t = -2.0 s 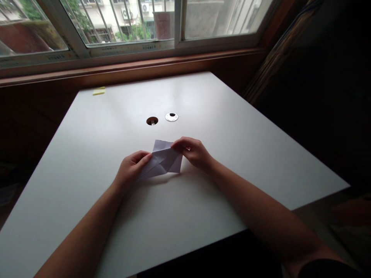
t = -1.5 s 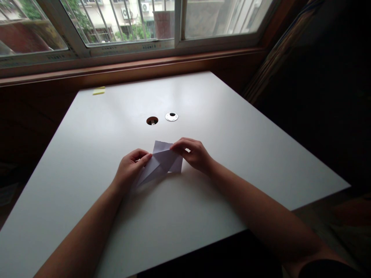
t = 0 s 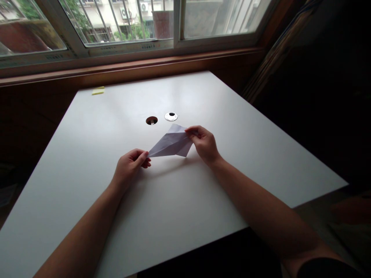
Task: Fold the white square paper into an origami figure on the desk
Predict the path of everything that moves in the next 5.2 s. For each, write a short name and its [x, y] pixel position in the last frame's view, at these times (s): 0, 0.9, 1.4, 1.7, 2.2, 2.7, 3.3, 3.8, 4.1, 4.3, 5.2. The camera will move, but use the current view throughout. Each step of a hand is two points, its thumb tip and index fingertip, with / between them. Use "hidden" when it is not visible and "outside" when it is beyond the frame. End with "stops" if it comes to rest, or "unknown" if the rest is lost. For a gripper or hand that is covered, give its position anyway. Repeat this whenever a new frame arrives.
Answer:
white folded origami paper: [173, 142] [173, 142] [171, 146] [170, 147] [172, 153] [172, 155] [167, 154] stops
left hand: [149, 153]/[148, 157] [137, 147]/[139, 151] [152, 158]/[152, 151] [148, 155]/[152, 152] [157, 165]/[168, 159] [154, 163]/[163, 157] [153, 162]/[160, 156] [161, 163]/[169, 159] [156, 163]/[163, 157] [151, 163]/[159, 158] [147, 162]/[147, 155]
right hand: [189, 134]/[186, 131] [189, 133]/[186, 130] [185, 136]/[183, 134] [184, 137]/[182, 135] [179, 142]/[176, 141] [180, 145]/[178, 144] [173, 157]/[169, 155] [172, 157]/[167, 159] [174, 157]/[170, 158] [176, 155]/[172, 156] [178, 153]/[174, 155]

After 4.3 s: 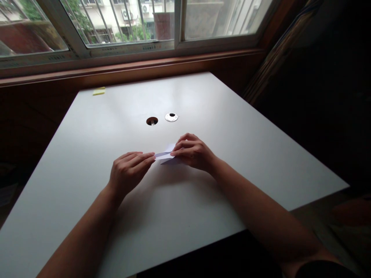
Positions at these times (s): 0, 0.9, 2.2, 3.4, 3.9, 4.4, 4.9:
white folded origami paper: [166, 156] [167, 157] [169, 159] [171, 166] [169, 168] [168, 168] [162, 161]
left hand: [151, 165]/[158, 159] [147, 164]/[147, 156] [162, 173]/[169, 162] [163, 176]/[169, 167] [164, 171]/[166, 163] [163, 168]/[167, 155] [158, 161]/[155, 147]
right hand: [175, 157]/[171, 158] [177, 154]/[173, 156] [175, 156]/[167, 152] [170, 159]/[171, 151] [171, 155]/[176, 153] [172, 151]/[176, 152] [169, 154]/[173, 149]

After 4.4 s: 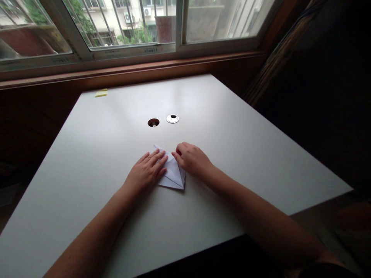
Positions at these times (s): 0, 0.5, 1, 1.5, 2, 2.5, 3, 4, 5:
white folded origami paper: [170, 171] [164, 163] [164, 160] [167, 162] [167, 162] [164, 168] [165, 180] [169, 187] [172, 181]
left hand: [165, 170]/[169, 157] [160, 164]/[158, 149] [154, 158]/[144, 145] [163, 167]/[154, 160] [161, 165]/[155, 158] [159, 165]/[160, 165] [160, 163]/[161, 164] [150, 156]/[154, 156] [159, 167]/[158, 168]
right hand: [174, 153]/[178, 155] [171, 156]/[175, 151] [171, 166]/[174, 149] [170, 166]/[178, 153] [172, 160]/[172, 147] [169, 160]/[172, 163] [167, 170]/[173, 172] [170, 175]/[178, 175] [171, 168]/[176, 170]

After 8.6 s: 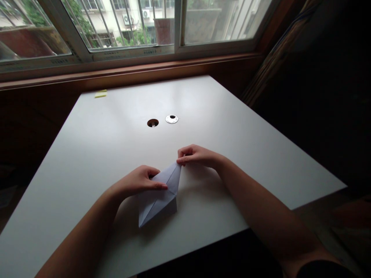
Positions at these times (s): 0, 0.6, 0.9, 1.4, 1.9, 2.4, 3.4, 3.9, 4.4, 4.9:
white folded origami paper: [160, 194] [159, 164] [161, 161] [163, 154] [164, 153] [167, 144] [167, 144] [166, 145] [163, 147] [164, 149]
left hand: [167, 187]/[158, 189] [157, 159]/[158, 158] [159, 160]/[160, 158] [155, 156]/[156, 163] [154, 158]/[151, 151] [164, 167]/[167, 162] [156, 163]/[157, 154] [164, 172]/[167, 158] [159, 168]/[163, 158] [159, 169]/[163, 157]
right hand: [178, 163]/[182, 165] [168, 159]/[169, 160] [168, 163]/[169, 164] [170, 155]/[172, 157] [170, 153]/[174, 158] [176, 147]/[181, 153] [175, 149]/[177, 156] [175, 149]/[177, 156] [177, 148]/[183, 157] [174, 158]/[168, 154]

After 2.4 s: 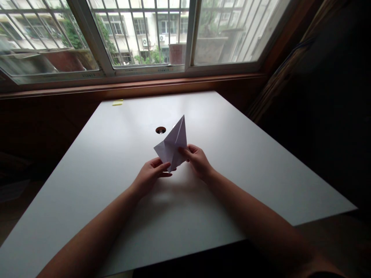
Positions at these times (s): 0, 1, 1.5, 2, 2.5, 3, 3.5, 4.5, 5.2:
white folded origami paper: [173, 146] [174, 146] [173, 146] [170, 148] [170, 150] [172, 154] [172, 157] stops
left hand: [170, 163]/[172, 161] [164, 160]/[165, 154] [169, 168]/[172, 157] [166, 165]/[169, 157] [165, 166]/[170, 156] [166, 166]/[169, 157] [163, 162]/[165, 158] [160, 163]/[161, 162] [159, 163]/[161, 158]
right hand: [181, 148]/[184, 154] [180, 150]/[181, 157] [180, 151]/[181, 157] [181, 149]/[186, 158] [178, 158]/[174, 154] [179, 159]/[176, 157] stops

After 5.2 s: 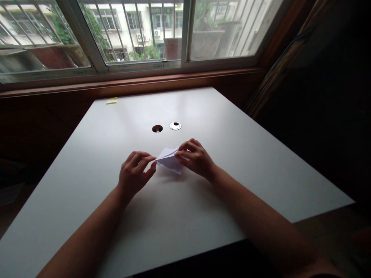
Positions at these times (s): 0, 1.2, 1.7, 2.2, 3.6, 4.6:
white folded origami paper: [169, 159] [166, 162] [165, 164] [164, 163] [164, 162] [160, 158]
left hand: [154, 164]/[157, 159] [153, 163]/[156, 161] [159, 166]/[164, 163] [160, 167]/[165, 163] [162, 169]/[166, 166] [155, 166]/[159, 164]
right hand: [178, 157]/[175, 156] [179, 157]/[177, 155] [172, 164]/[171, 163] [172, 165]/[170, 164] [172, 168]/[167, 167] [191, 146]/[188, 145]

